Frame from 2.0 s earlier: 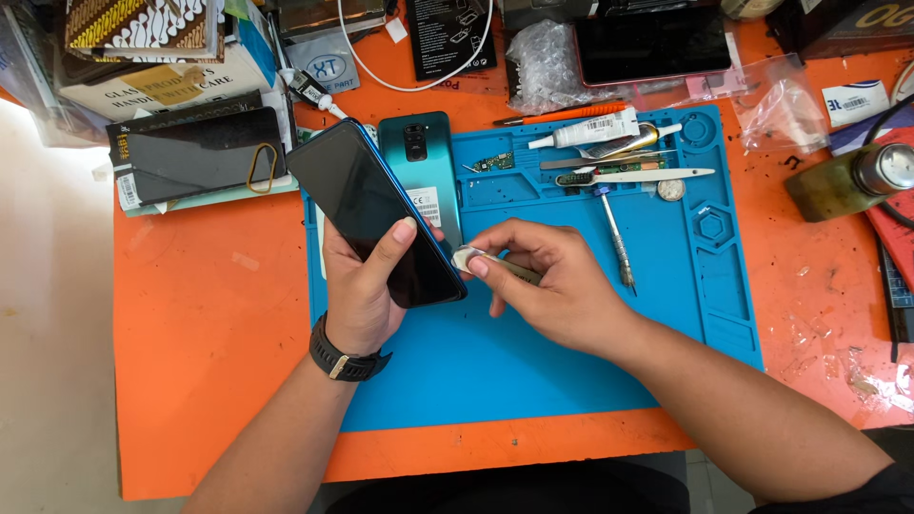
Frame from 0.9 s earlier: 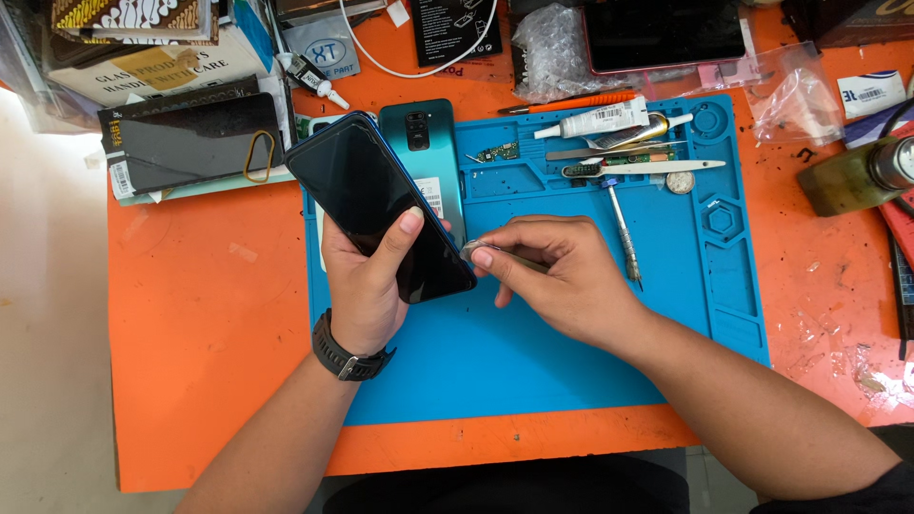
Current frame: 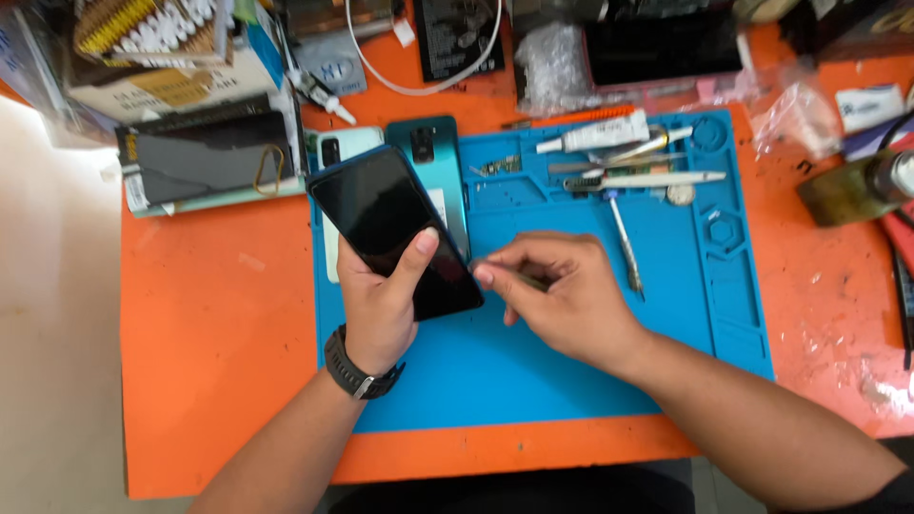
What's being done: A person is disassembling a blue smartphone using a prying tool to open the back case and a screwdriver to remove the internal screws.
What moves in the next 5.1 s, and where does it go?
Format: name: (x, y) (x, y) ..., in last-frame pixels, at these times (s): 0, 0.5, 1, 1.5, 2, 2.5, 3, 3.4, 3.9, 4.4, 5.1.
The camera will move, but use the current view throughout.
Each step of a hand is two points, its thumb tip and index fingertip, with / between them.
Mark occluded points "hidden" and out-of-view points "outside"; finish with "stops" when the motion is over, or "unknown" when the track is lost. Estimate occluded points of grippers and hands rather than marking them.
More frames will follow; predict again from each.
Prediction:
blue smartphone with black screen: (396, 233) (370, 217) (370, 234) (368, 236) (360, 216) (361, 217) (369, 215) (369, 216) (373, 219) stops
flat metal prying tool: (520, 276) (513, 280) (516, 288) (515, 294) (486, 301) stops
SIM ejector pin with white handle: (591, 174) (591, 174) (591, 174) (591, 174) (591, 174) (591, 174) (591, 174) (593, 178) (594, 183) (602, 188) (467, 289)
left hand: (430, 233)/(394, 195) (400, 220)/(364, 182) (413, 243)/(372, 194) (392, 246)/(360, 203) (364, 215)/(361, 195) (361, 210)/(360, 195) (377, 217)/(367, 182) (377, 219)/(365, 182) (383, 220)/(377, 188) (380, 216)/(376, 199) (388, 216)/(385, 203)
right hand: (480, 268)/(475, 273) (476, 279)/(471, 279) (479, 289)/(475, 292) (473, 293)/(476, 298) (457, 316)/(455, 307) (608, 158)/(609, 152) (594, 209)/(591, 198) (590, 181)/(582, 170) (589, 191)/(586, 173) (607, 190)/(602, 187) (478, 291)/(489, 290)

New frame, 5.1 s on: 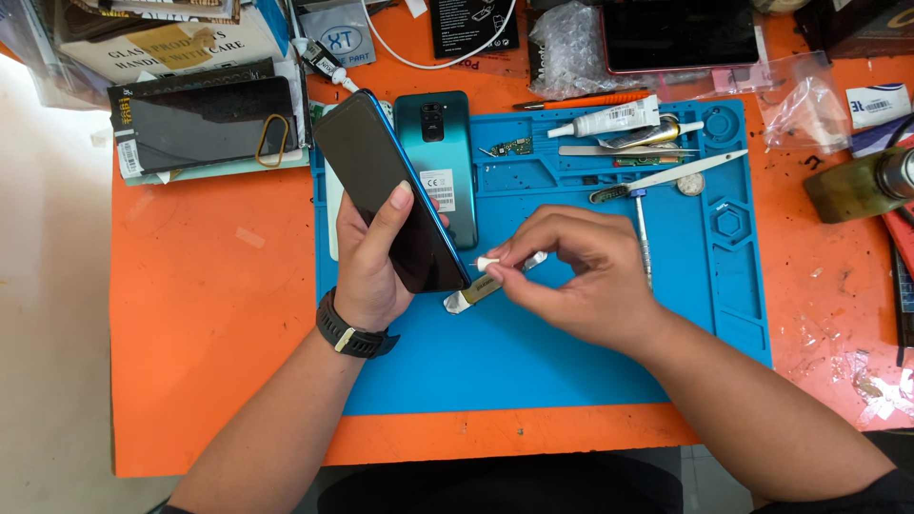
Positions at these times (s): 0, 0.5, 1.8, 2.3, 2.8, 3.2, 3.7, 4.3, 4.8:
SIM ejector pin with white handle: (486, 264) (485, 269) (559, 158) (580, 166) stops
SIM card tray: hidden hidden hidden hidden hidden (476, 242) (514, 206) stops
left hand: (401, 189)/(397, 176) (401, 190)/(397, 173) (408, 184)/(385, 155) (421, 189)/(386, 150) (442, 200)/(398, 156) (435, 194)/(400, 163) (418, 185)/(382, 153) (419, 189)/(388, 161) (405, 188)/(379, 153)
right hand: (492, 270)/(504, 268) (489, 277)/(500, 273) (562, 164)/(564, 163) (501, 227)/(496, 225) (490, 245)/(486, 257) (487, 249)/(476, 235) (536, 202)/(523, 179) (534, 195)/(536, 177) (493, 297)/(487, 271)

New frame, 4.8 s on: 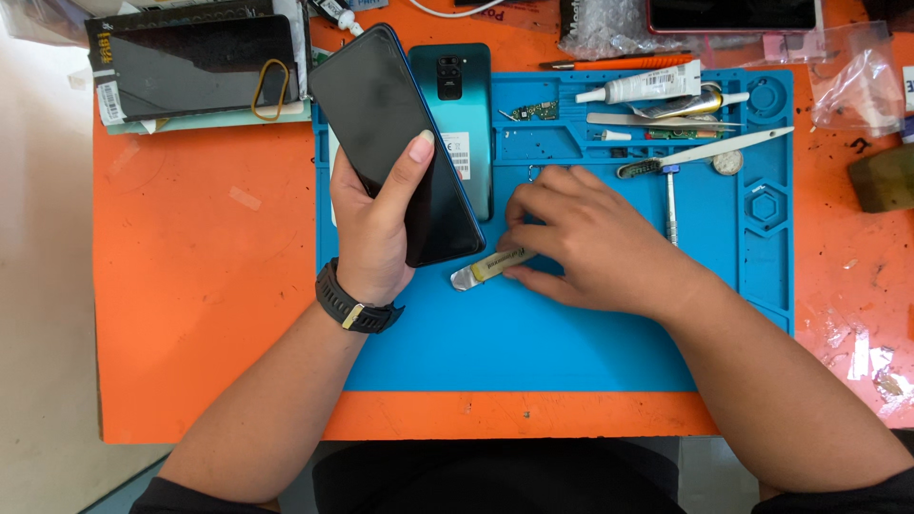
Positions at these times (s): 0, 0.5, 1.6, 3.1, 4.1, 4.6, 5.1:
flat metal prying tool: (506, 258) (553, 227) (546, 231) (654, 170) (548, 229) stops
left hand: (421, 149)/(390, 109) (408, 136)/(397, 121) (442, 156)/(397, 108) (422, 152)/(376, 106) (435, 165)/(395, 117) (438, 167)/(399, 118) (442, 171)/(384, 115)
right hand: (507, 275)/(502, 247) (528, 247)/(552, 233) (516, 227)/(494, 233) (629, 162)/(581, 157) (518, 232)/(497, 217) stops

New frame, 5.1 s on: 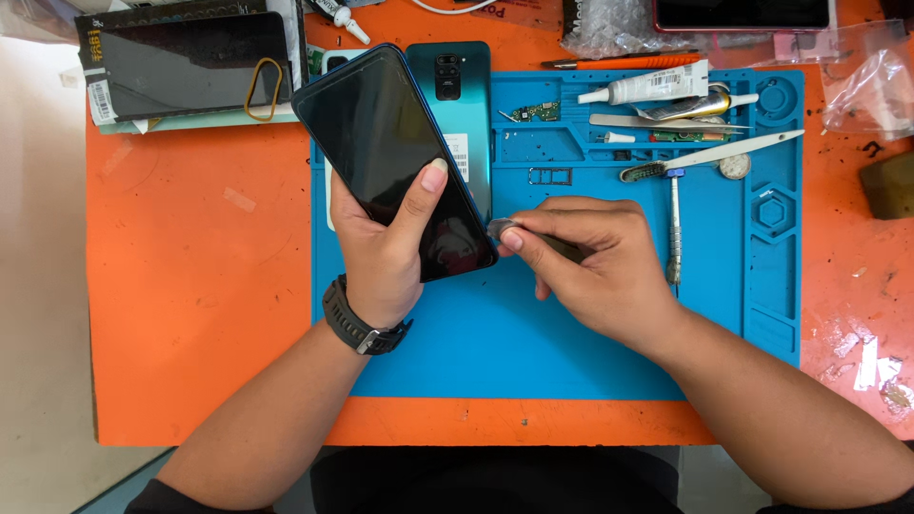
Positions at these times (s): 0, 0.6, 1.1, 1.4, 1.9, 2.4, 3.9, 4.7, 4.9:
blue smartphone with black screen: (396, 164) (399, 167) (402, 172) (404, 175) (430, 190) (441, 194) (512, 223) (482, 227) (480, 225)
flat metal prying tool: (543, 240) (544, 245) (547, 244) (549, 244) (556, 242) (559, 238) (614, 165) (595, 184) (595, 194)
left hand: (436, 176)/(376, 116) (429, 175)/(378, 121) (425, 177)/(385, 122) (439, 186)/(390, 136) (469, 204)/(419, 145) (486, 215)/(437, 153) (551, 249)/(521, 184) (535, 249)/(464, 153) (530, 255)/(466, 155)
right hand: (510, 241)/(498, 225) (504, 239)/(495, 225) (506, 239)/(499, 225) (506, 239)/(499, 222) (515, 225)/(514, 214) (520, 217)/(519, 206) (582, 159)/(577, 166) (567, 177)/(552, 168) (560, 182)/(553, 175)

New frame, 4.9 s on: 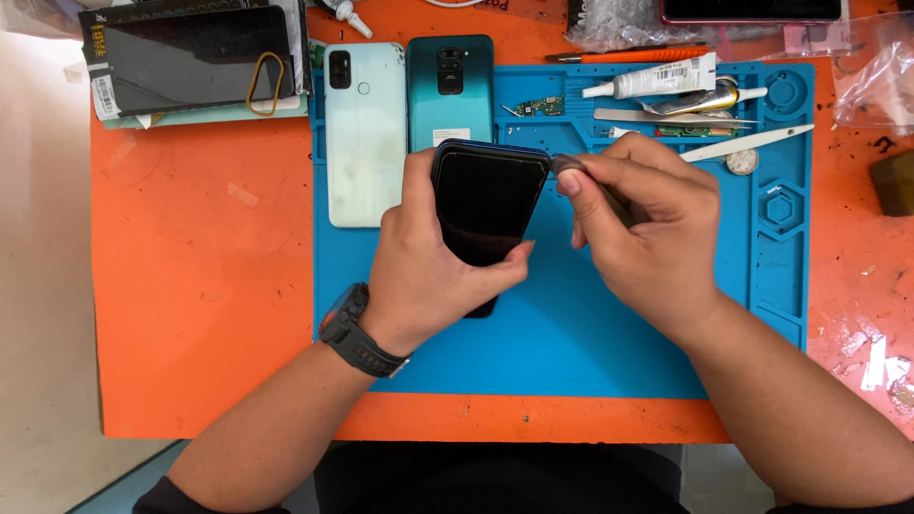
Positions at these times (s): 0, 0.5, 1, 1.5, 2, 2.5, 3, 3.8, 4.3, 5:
blue smartphone with black screen: (483, 221) (478, 220) (472, 223) (458, 220) (466, 236) (464, 221) (475, 227) (480, 273) (464, 280) (462, 296)
flat metal prying tool: (600, 190) (600, 198) (600, 205) (603, 194) (584, 218) (596, 207) (602, 224) (585, 237) (578, 248) (586, 255)
left hand: (534, 251)/(468, 151) (514, 261)/(469, 153) (503, 267)/(470, 160) (496, 273)/(451, 145) (495, 267)/(476, 160) (490, 248)/(466, 144) (494, 255)/(487, 151) (512, 309)/(512, 221) (492, 323)/(508, 231) (481, 345)/(494, 254)
right hand: (564, 178)/(557, 170) (558, 185)/(560, 177) (555, 199)/(553, 201) (591, 207)/(548, 189) (536, 236)/(533, 215) (587, 209)/(577, 200) (573, 220)/(566, 213) (553, 232)/(558, 235) (543, 249)/(550, 251) (554, 261)/(560, 271)

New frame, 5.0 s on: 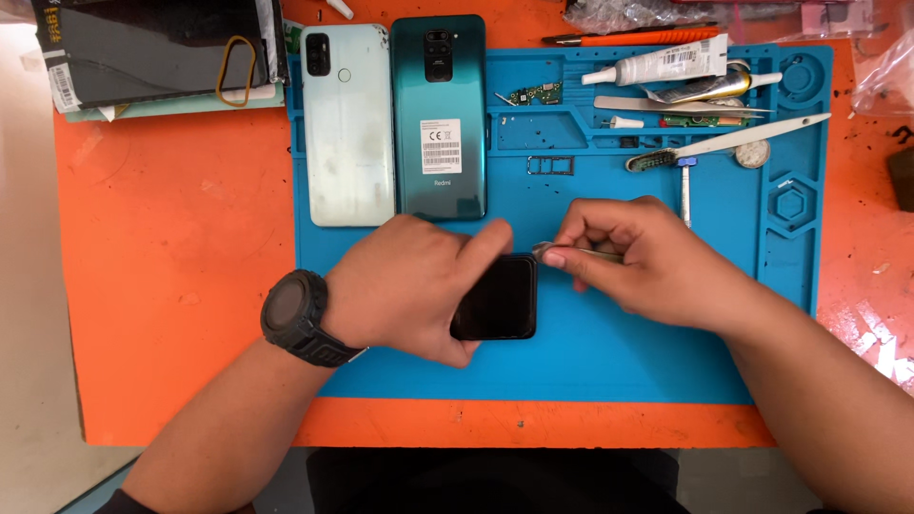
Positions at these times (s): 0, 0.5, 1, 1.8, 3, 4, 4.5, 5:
flat metal prying tool: (586, 254) (603, 266) (596, 263) (592, 273) (563, 254) (533, 250) (534, 252) (553, 280)
left hand: (475, 348)/(488, 254) (488, 348)/(515, 248) (485, 346)/(463, 242) (481, 351)/(465, 262) (481, 354)/(468, 257) (479, 357)/(466, 260) (479, 356)/(464, 261) (474, 350)/(426, 243)
right hand: (551, 261)/(557, 271) (562, 272)/(563, 282) (558, 269)/(551, 269) (551, 289)/(561, 294) (516, 272)/(527, 283) (494, 275)/(505, 278) (502, 277)/(513, 282) (522, 320)/(507, 295)

